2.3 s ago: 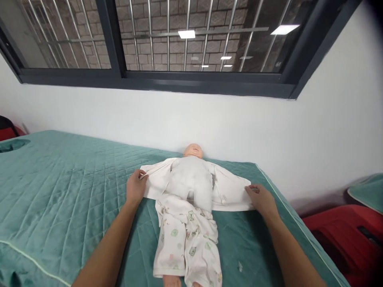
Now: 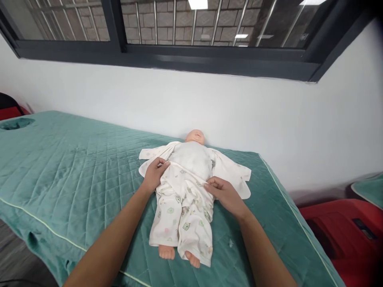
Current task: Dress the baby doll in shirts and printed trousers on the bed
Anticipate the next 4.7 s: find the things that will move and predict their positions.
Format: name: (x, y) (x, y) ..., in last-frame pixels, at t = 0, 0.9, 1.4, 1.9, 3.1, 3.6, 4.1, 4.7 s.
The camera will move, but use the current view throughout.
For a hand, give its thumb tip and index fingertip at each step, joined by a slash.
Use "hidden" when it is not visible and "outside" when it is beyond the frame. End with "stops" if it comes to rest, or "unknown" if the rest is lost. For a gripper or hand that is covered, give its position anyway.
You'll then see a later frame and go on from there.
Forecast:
white printed baby trousers: (184, 206) (185, 207) (188, 208) (192, 206) (190, 207) (191, 211) (191, 207) (191, 207)
left hand: (170, 162)/(166, 166) (173, 177)/(172, 169) (169, 176)/(174, 173) (174, 168)/(175, 165) (173, 175)/(179, 169) unknown
right hand: (205, 182)/(208, 189) (208, 182)/(209, 182) (203, 182)/(200, 176) (206, 175)/(203, 169) (208, 185)/(212, 178) (210, 178)/(209, 176) (206, 175)/(204, 168) (207, 178)/(206, 171)

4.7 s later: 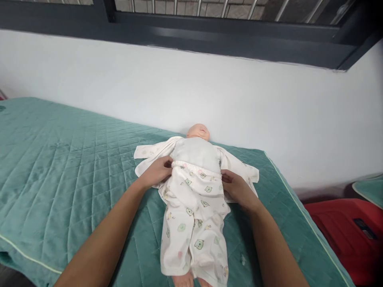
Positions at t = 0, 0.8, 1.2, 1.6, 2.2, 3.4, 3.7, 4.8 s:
white printed baby trousers: (195, 214) (194, 216) (194, 204) (193, 204) (194, 210) (193, 205) (194, 204) (191, 206)
left hand: (176, 170)/(175, 167) (186, 167)/(184, 167) (187, 148)/(184, 152) (180, 153)/(181, 152) (176, 158)/(175, 160) (178, 161)/(178, 162) (180, 159)/(183, 158) (174, 168)/(177, 166)
right hand: (215, 182)/(213, 173) (213, 177)/(216, 173) (211, 157)/(215, 164) (218, 157)/(220, 160) (217, 166)/(218, 168) (218, 175)/(214, 176) (215, 173)/(209, 170) (215, 174)/(214, 174)

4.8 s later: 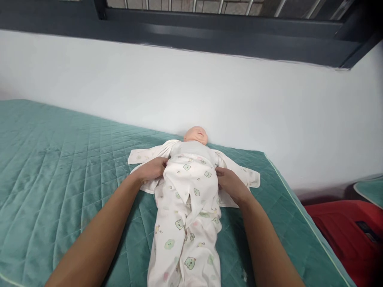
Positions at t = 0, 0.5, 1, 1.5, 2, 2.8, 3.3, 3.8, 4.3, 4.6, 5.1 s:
left hand: (169, 174)/(172, 172) (171, 172)/(174, 170) (177, 169)/(181, 163) (173, 174)/(182, 163) (175, 176)/(183, 163) (182, 168)/(182, 163) (182, 169)/(183, 164) unknown
right hand: (213, 180)/(212, 179) (211, 178)/(209, 177) (209, 175)/(204, 170) (208, 178)/(202, 174) (211, 180)/(203, 174) (206, 174)/(201, 171) (207, 176)/(203, 175) (208, 175)/(203, 173) (213, 172)/(208, 171) (211, 172)/(209, 169) (206, 165)/(207, 163)

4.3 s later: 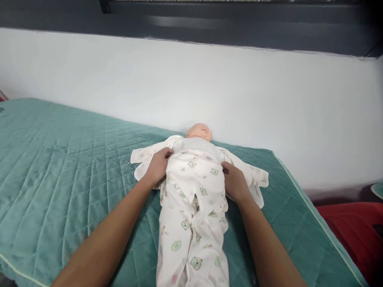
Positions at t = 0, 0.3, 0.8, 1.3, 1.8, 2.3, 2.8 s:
white printed baby trousers: (193, 212) (193, 212) (193, 215) (194, 206) (193, 204) (193, 202) (193, 198)
left hand: (176, 156)/(177, 155) (183, 150)/(185, 149) (189, 158)/(185, 159) (187, 143)/(183, 147) (183, 149)/(182, 152) (181, 145)/(176, 150) (181, 143)/(184, 140)
right hand: (220, 171)/(214, 170) (218, 171)/(215, 168) (213, 164)/(214, 162) (207, 150)/(210, 155) (209, 153)/(213, 157) (210, 150)/(211, 158) (211, 148)/(208, 146)

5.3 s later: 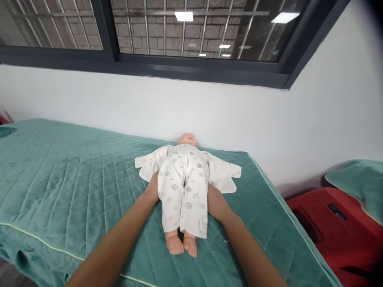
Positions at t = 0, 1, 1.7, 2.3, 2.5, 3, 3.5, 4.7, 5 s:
white printed baby trousers: (185, 189) (181, 193) (177, 187) (175, 190) (174, 189) (177, 197) (180, 193) (181, 199) (181, 199)
right hand: (198, 194)/(193, 185) (208, 210)/(204, 204) (176, 227)/(172, 230) (169, 234)/(167, 235) (172, 234)/(169, 237) (197, 241)/(190, 234) (202, 243)/(199, 250) (206, 212)/(201, 205) (201, 202)/(194, 198)

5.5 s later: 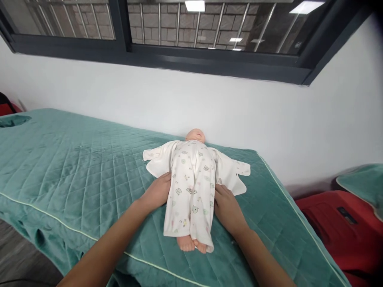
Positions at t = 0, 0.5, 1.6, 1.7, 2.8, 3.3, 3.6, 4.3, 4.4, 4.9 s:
white long-sleeved baby shirt: (224, 169) (224, 169) (225, 167) (216, 161) (203, 171) (201, 170) stops
left hand: (178, 186)/(186, 186) (172, 185)/(174, 187) (149, 158)/(148, 162) (158, 156)/(158, 160) (194, 142)/(195, 146) (197, 139)/(198, 141) (195, 140)/(195, 140) (195, 140)/(195, 138) stops
right hand: (214, 196)/(206, 196) (220, 199)/(213, 202) (236, 166)/(237, 171) (216, 171)/(220, 175) (203, 144)/(202, 148) (200, 139)/(198, 141) (197, 140)/(196, 141) (195, 143)/(196, 140) stops

